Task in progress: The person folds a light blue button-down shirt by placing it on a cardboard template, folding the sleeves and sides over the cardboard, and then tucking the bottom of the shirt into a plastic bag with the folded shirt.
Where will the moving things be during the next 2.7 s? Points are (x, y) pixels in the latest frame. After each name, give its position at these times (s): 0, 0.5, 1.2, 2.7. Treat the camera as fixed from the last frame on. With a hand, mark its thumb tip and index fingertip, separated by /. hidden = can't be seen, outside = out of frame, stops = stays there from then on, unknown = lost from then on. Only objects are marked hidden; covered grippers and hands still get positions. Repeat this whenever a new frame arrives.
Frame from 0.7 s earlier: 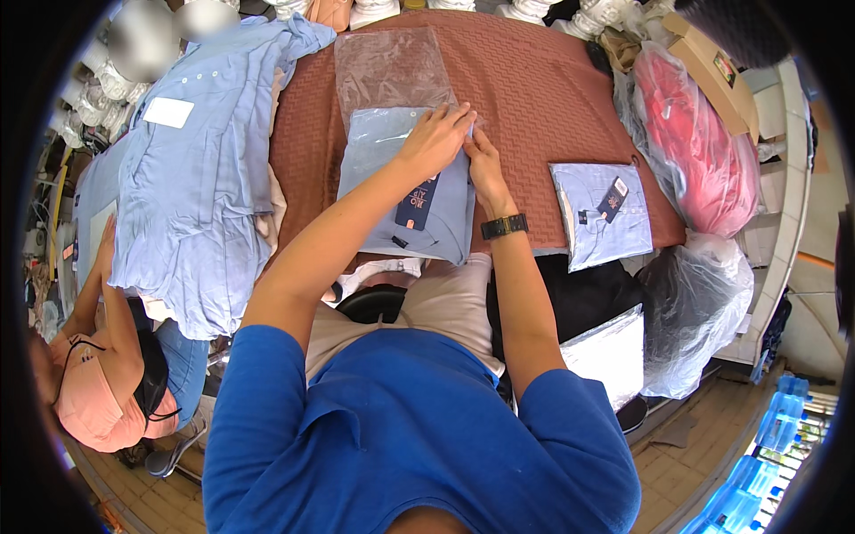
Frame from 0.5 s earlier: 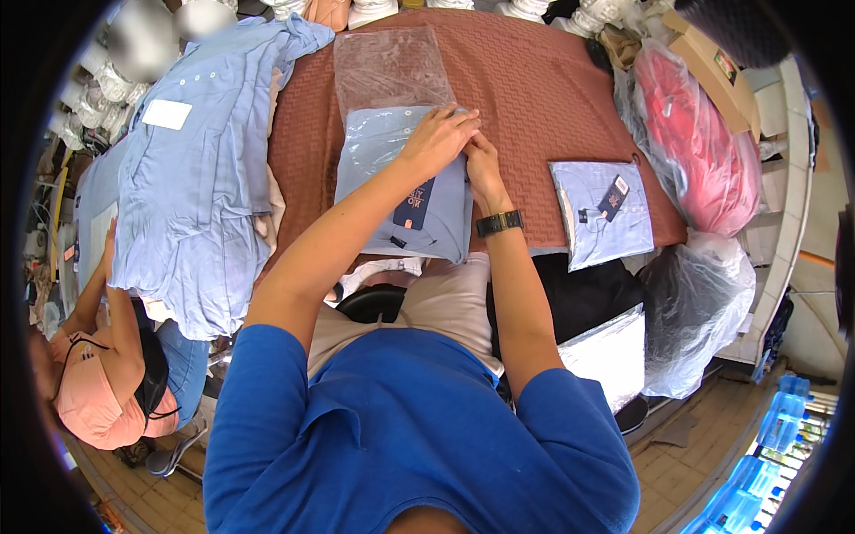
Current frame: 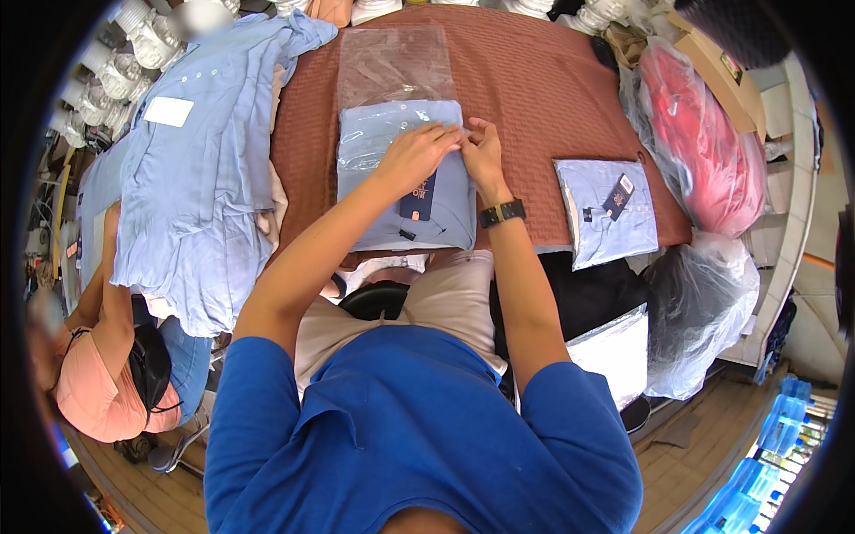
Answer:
left hand: (455, 153)/(460, 135) (357, 163)/(364, 145) (448, 156)/(459, 130) (364, 220)/(352, 220)
right hand: (466, 134)/(475, 120) (457, 181)/(471, 180) (448, 197)/(454, 177) (444, 222)/(443, 218)

